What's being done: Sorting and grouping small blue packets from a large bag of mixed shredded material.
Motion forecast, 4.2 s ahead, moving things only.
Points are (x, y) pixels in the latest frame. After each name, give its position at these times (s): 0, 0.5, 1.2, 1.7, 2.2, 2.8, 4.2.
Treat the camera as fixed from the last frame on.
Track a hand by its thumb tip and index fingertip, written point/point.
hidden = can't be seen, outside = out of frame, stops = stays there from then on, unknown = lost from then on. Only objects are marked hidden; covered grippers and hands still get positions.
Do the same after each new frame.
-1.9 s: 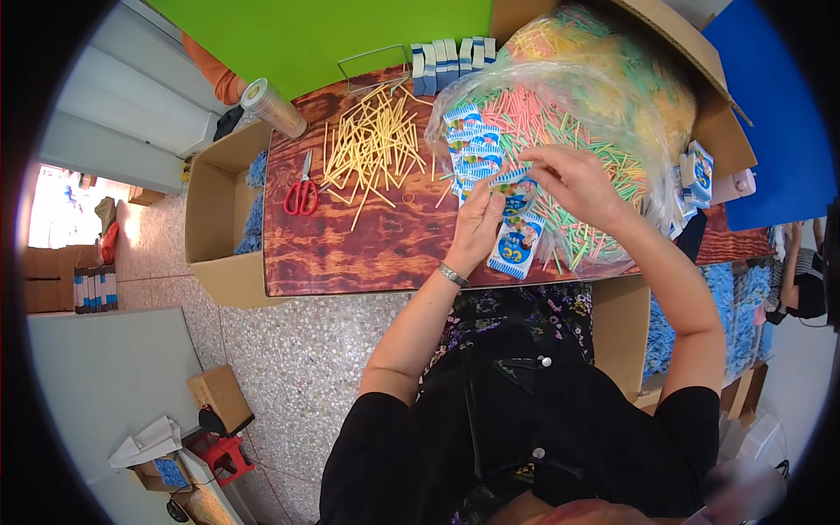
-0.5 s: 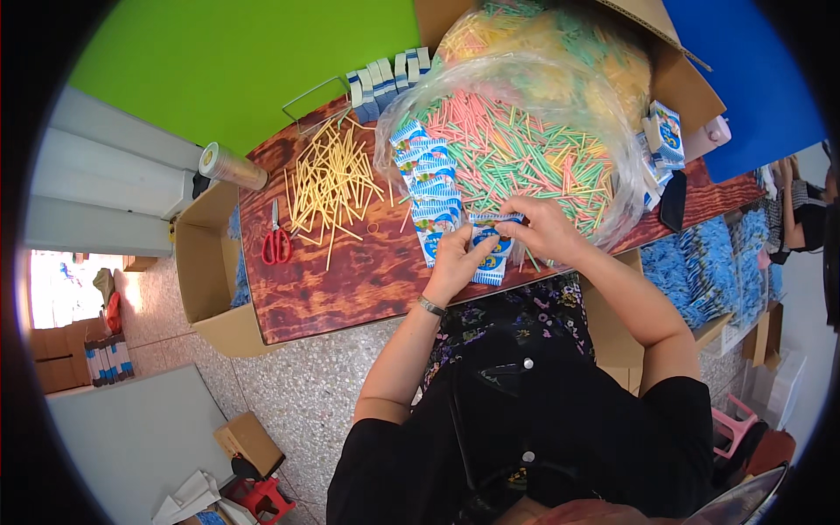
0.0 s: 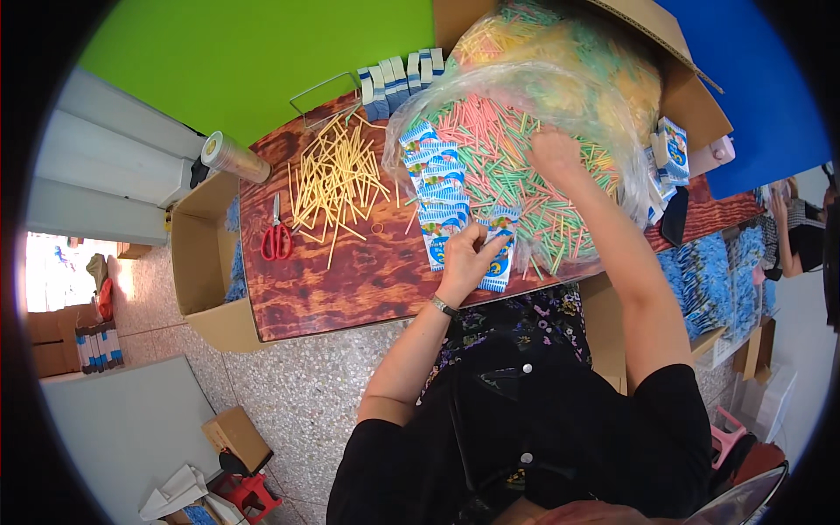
small bunch of green candy sticks: hidden hidden hidden (556, 154) (553, 172) (555, 169) (516, 205)
left hand: (503, 240)/(481, 247) (503, 241)/(481, 250) (501, 236)/(482, 245) (502, 233)/(483, 241) (496, 228)/(479, 236) (501, 229)/(485, 232) (492, 226)/(494, 217)
right hand: (527, 150)/(538, 142) (520, 157)/(539, 145) (539, 148)/(545, 144) (554, 156)/(553, 162) (553, 180)/(545, 188) (562, 177)/(564, 174) (549, 203)/(555, 200)

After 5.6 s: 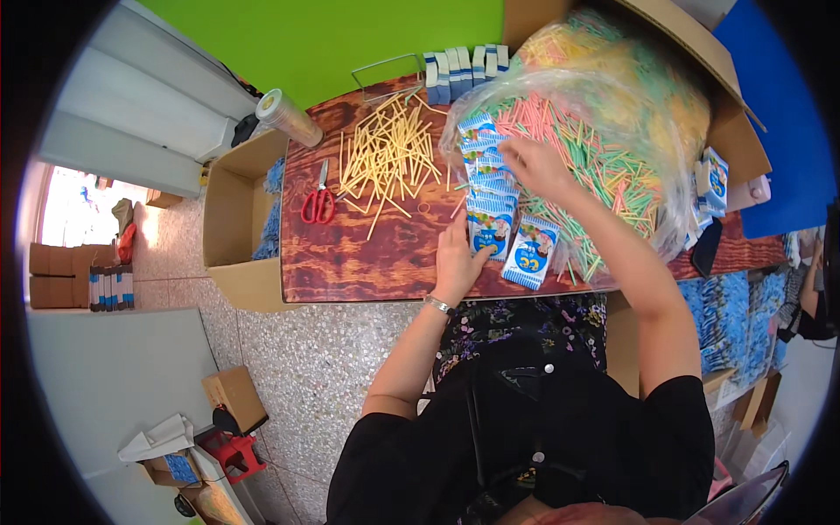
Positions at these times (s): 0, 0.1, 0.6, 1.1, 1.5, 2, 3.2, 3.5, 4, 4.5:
bunch of blue-and-white packets: (488, 186) (491, 184) (491, 184) (491, 210) (492, 223) (482, 228) (474, 224) (466, 203) (489, 228) (471, 226)
left hand: (490, 250)/(460, 210) (495, 250)/(465, 207) (495, 248)/(462, 200) (493, 251)/(468, 218) (500, 247)/(466, 187) (494, 262)/(449, 197) (489, 255)/(459, 207) (498, 229)/(448, 185) (511, 242)/(466, 205) (493, 249)/(452, 207)
right hand: (503, 170)/(501, 154) (494, 130)/(492, 113) (485, 128)/(482, 118) (498, 172)/(488, 170) (507, 247)/(476, 194) (501, 247)/(471, 192) (481, 248)/(476, 176) (487, 236)/(516, 159) (514, 207)/(507, 195) (505, 207)/(490, 199)

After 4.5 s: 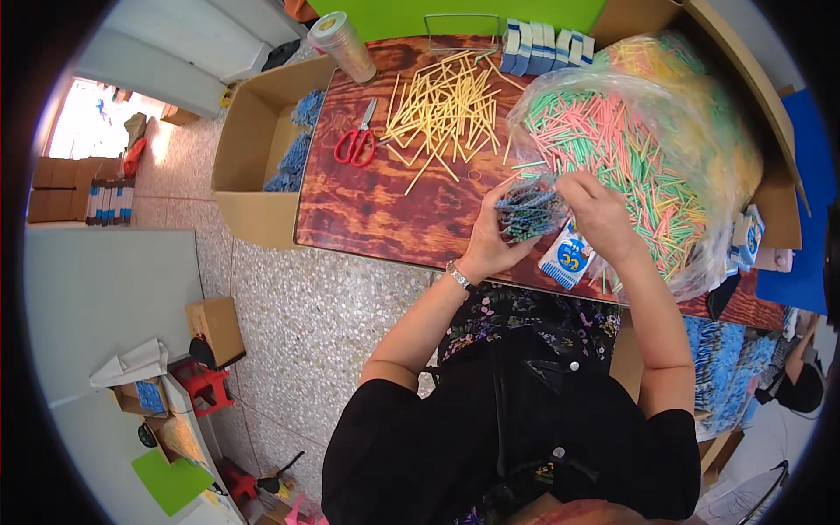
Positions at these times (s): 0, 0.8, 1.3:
bunch of blue-and-white packets: (529, 210) (528, 216) (549, 192)
left hand: (539, 238)/(512, 184) (536, 241)/(517, 181) (543, 199)/(520, 163)
right hand: (567, 200)/(557, 188) (569, 170)/(530, 169) (540, 223)/(572, 184)

